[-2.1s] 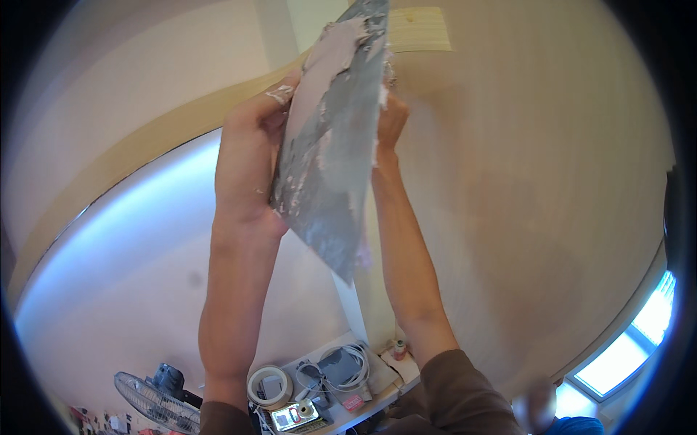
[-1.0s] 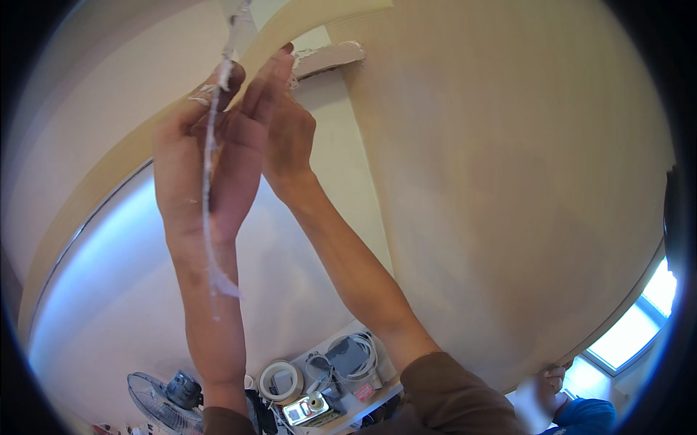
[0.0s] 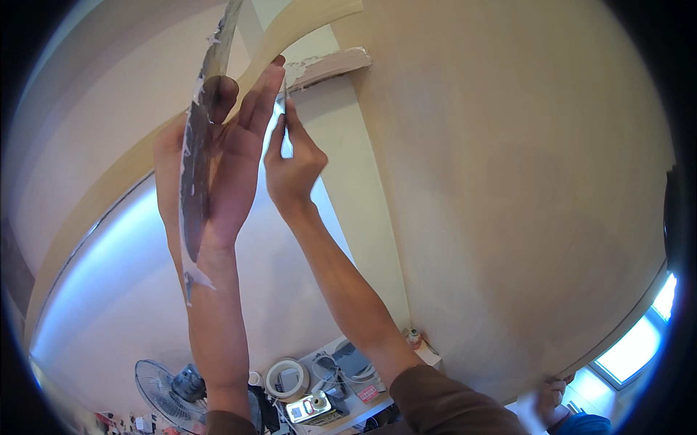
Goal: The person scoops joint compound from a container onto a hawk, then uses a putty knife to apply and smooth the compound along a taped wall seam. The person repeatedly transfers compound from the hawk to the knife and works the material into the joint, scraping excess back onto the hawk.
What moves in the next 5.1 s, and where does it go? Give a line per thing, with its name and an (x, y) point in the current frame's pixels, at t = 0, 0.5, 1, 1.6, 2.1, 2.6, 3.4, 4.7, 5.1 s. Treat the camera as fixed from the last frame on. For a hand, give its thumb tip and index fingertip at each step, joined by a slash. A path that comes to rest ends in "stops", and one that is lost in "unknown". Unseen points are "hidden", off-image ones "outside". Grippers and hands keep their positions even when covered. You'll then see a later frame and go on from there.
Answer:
flat metal putty plate (hawk): (199, 147) (231, 145) (201, 177) (201, 199) (150, 215) (156, 233) (114, 254) (273, 110) (258, 96)
small putty knife with dark handle: (285, 100) (362, 77) (276, 114) (321, 92) (322, 101) (323, 110) (219, 152) (338, 241) (345, 249)
left hand: (208, 94)/(218, 96) (224, 89)/(246, 77) (209, 118)/(217, 110) (188, 135)/(210, 123) (128, 158)/(149, 138) (133, 173)/(156, 161) (103, 190)/(113, 182) (238, 101)/(265, 86) (234, 93)/(256, 78)
right hand: (284, 125)/(296, 97) (359, 90)/(367, 69) (281, 132)/(285, 105) (323, 107)/(327, 85) (235, 152)/(233, 125) (319, 116)/(328, 109) (220, 162)/(223, 151) (344, 249)/(347, 238) (350, 257)/(353, 247)

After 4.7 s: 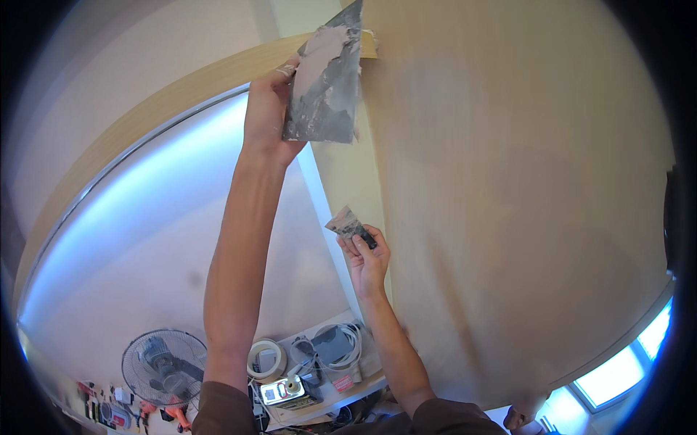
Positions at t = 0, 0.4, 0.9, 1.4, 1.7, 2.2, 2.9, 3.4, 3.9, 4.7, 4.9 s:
flat metal putty plate (hawk): (326, 84) (305, 66) (278, 52) (226, 42) (221, 48) (201, 36) (285, 34) (398, 20) (203, 414) outside outside
small putty knife with dark handle: (351, 227) (356, 235) (370, 235) (375, 249) (369, 267) (380, 291) (403, 326) (400, 332) (307, 400) outside outside
left hand: (294, 65)/(320, 57) (282, 56)/(305, 47) (268, 55)/(278, 45) (220, 41)/(234, 31) (222, 50)/(228, 41) (198, 36)/(202, 32) (270, 38)/(283, 30) (319, 22)/(343, 13) (169, 393)/(187, 397) outside outside
right hand: (356, 236)/(360, 225) (361, 245)/(364, 235) (372, 247)/(377, 239) (378, 259)/(383, 247) (375, 278)/(380, 263) (387, 301)/(391, 289) (414, 339)/(417, 327) (401, 335)/(398, 323) (312, 406)/(310, 389) outside outside

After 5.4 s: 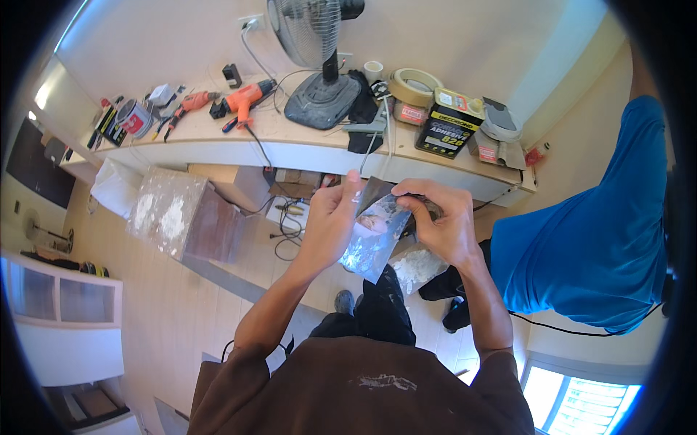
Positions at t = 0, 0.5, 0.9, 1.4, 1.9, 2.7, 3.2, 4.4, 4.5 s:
flat metal putty plate (hawk): (372, 231) (317, 240) (216, 301) (92, 250) (57, 131) hidden hidden hidden hidden
small putty knife with dark handle: (394, 204) (330, 247) (179, 248) (116, 134) (106, 55) hidden hidden hidden hidden
left hand: (355, 174)/(368, 211) (289, 213)/(300, 232) (189, 309)/(195, 299) (83, 261)/(84, 250) (48, 135)/(52, 126) unknown
right hand: (408, 202)/(398, 188) (340, 238)/(330, 231) (183, 244)/(176, 236) (118, 133)/(117, 131) (108, 53)/(109, 50) unknown

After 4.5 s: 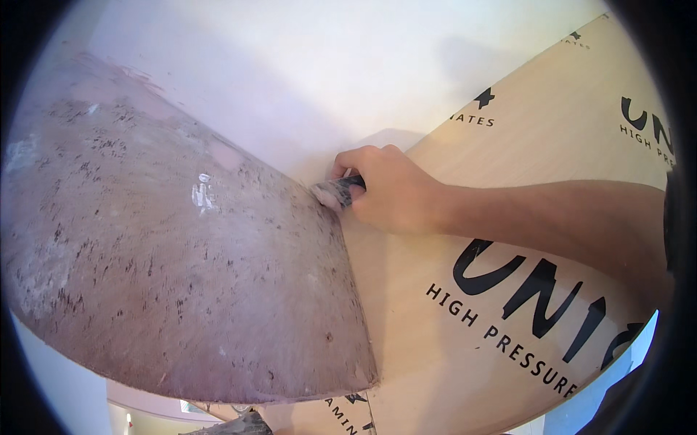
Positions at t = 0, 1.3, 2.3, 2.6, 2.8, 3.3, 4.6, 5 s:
small putty knife with dark handle: (338, 192) (333, 194) (321, 192) (307, 183) (247, 220) (296, 154) (315, 199) (339, 287)
right hand: (359, 190)/(345, 186) (342, 194)/(346, 178) (325, 200)/(338, 186) (299, 199)/(326, 200) (272, 181)/(295, 197) (309, 162)/(298, 152) (337, 215)/(316, 197) (377, 306)/(342, 283)

